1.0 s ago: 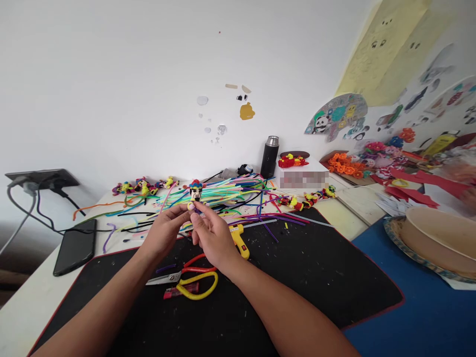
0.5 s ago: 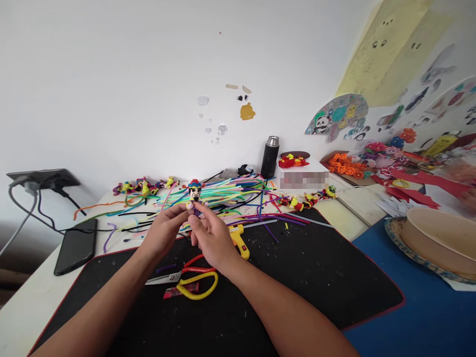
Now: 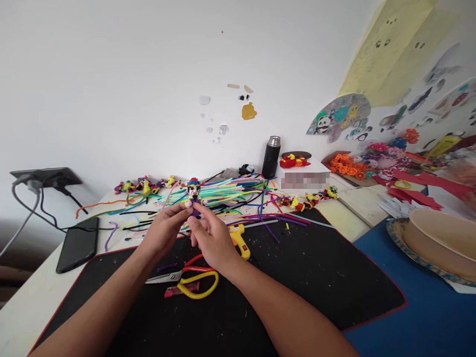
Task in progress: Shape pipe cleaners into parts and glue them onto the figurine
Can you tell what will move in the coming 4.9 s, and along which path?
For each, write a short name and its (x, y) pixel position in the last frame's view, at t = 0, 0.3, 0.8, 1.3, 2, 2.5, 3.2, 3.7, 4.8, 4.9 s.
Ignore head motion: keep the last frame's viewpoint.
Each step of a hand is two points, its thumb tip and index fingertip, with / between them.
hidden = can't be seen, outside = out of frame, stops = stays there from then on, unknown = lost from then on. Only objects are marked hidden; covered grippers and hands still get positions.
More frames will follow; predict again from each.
pipe cleaner figurine with purple dress: (194, 195) (194, 195) (188, 194) (187, 194) stops
left hand: (194, 210)/(194, 209) (194, 210)/(194, 210) (189, 207)/(186, 209) (188, 206)/(186, 208) (182, 204)/(181, 205) (186, 205)/(185, 205) (191, 208)/(192, 207) stops
right hand: (188, 218)/(190, 203) (188, 217)/(190, 203) (184, 224)/(183, 212) (185, 222)/(183, 212) (201, 206)/(197, 213) (192, 216)/(192, 220) (192, 218)/(198, 226) (190, 220)/(191, 223) stops

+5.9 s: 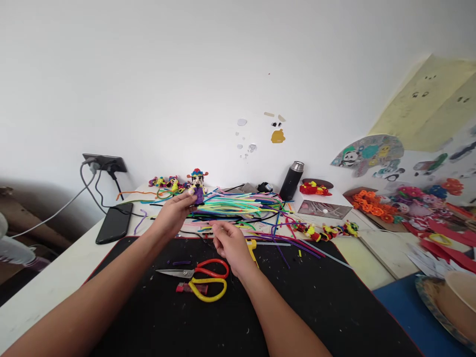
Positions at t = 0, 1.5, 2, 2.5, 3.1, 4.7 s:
pipe cleaner figurine with purple dress: (197, 187) (151, 236) (154, 219) (150, 219) (137, 243) (146, 240)
left hand: (199, 196)/(197, 197) (152, 244)/(142, 241) (157, 227)/(151, 222) (153, 228)/(153, 223) (141, 249)/(131, 246) (206, 235)/(204, 233)
right hand: (212, 223)/(208, 225) (200, 243)/(197, 240) (201, 241)/(198, 238) (200, 242)/(198, 239) (197, 248)/(197, 243) (209, 230)/(214, 248)

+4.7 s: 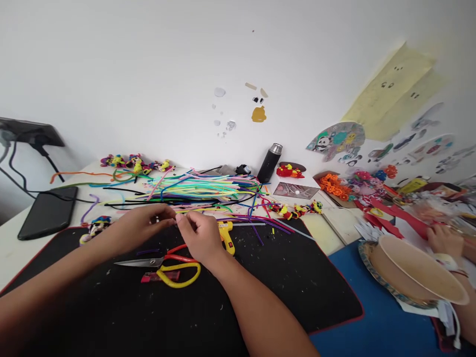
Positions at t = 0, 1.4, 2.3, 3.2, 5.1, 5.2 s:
short yellow pipe cleaner: hidden (211, 206) (204, 175) (221, 195) hidden hidden
left hand: (175, 220)/(173, 218) (196, 205)/(195, 210) (195, 183)/(190, 192) (183, 179)/(176, 188) (248, 188)/(248, 191) (248, 190)/(248, 191)
right hand: (177, 215)/(184, 234) (154, 242)/(169, 253) (189, 203)/(188, 214) (223, 186)/(214, 194) (185, 211)/(185, 223) (193, 207)/(190, 221)

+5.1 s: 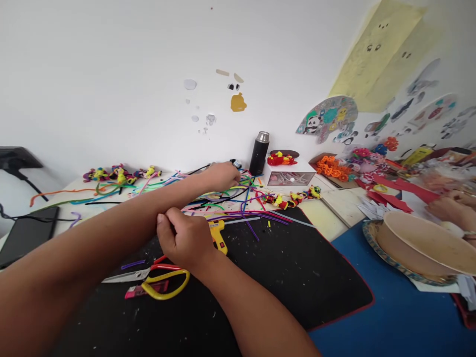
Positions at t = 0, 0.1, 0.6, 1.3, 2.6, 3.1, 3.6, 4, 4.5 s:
long yellow pipe cleaner: hidden hidden hidden (216, 110) (182, 192) (186, 196) (157, 203) (152, 210) (149, 205)
left hand: (236, 183)/(238, 185) (237, 184)/(239, 186) (237, 185)/(237, 187) (184, 84)/(186, 86) (156, 177)/(153, 183) (150, 175)/(148, 181) (153, 179)/(149, 185) (157, 189)/(154, 193) (150, 185)/(152, 182)
right hand: (159, 216)/(164, 228) (168, 211)/(169, 225) (181, 204)/(180, 220) (140, 222)/(155, 230) (193, 184)/(192, 206) (195, 183)/(187, 198) (153, 225)/(162, 244) (149, 228)/(162, 249) (153, 217)/(161, 239)

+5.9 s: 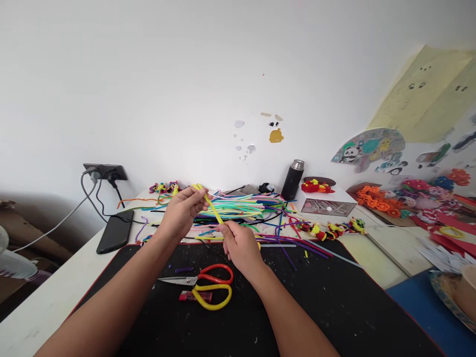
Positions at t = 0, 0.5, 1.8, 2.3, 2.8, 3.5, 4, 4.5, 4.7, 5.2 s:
long yellow pipe cleaner: (212, 207) (212, 206) (217, 221) (215, 226) (210, 212) (210, 212) (209, 210) (211, 231) (215, 243) (221, 244)
left hand: (207, 190)/(206, 194) (205, 192)/(208, 189) (220, 205)/(222, 203) (219, 208)/(215, 213) (211, 193)/(206, 200) (213, 196)/(208, 200) (210, 194)/(203, 199) (217, 208)/(210, 214) (225, 220)/(217, 224) (225, 217)/(223, 225)
right hand: (219, 224)/(216, 235) (219, 221)/(212, 236) (218, 222)/(211, 238) (212, 228)/(209, 244) (212, 228)/(211, 235) (210, 231)/(210, 244) (214, 226)/(213, 244) (219, 221)/(212, 234) (217, 222)/(214, 235) (219, 221)/(216, 234)

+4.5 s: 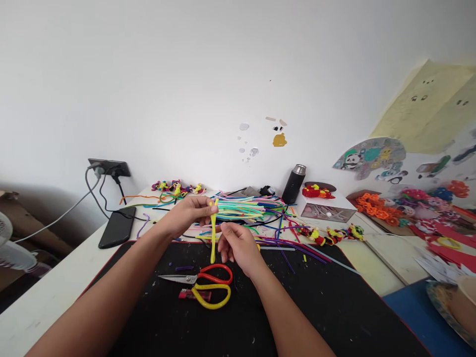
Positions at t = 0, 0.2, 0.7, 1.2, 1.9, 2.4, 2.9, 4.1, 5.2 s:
long yellow pipe cleaner: (213, 231) (217, 243) (222, 244) (212, 248) (209, 251) (209, 251) (211, 249) (236, 224) (241, 221)
left hand: (221, 209)/(213, 214) (228, 221)/(220, 225) (228, 218)/(225, 225) (228, 224)/(221, 229) (225, 224)/(219, 229) (225, 222)/(218, 228) (231, 224)/(224, 232) (228, 237)/(234, 235) (230, 239)/(230, 236)
right hand: (221, 222)/(214, 234) (220, 223)/(216, 235) (222, 221)/(218, 234) (216, 227)/(218, 240) (213, 230)/(218, 244) (213, 230)/(219, 245) (211, 230)/(209, 244) (242, 210)/(233, 221) (246, 209)/(238, 220)

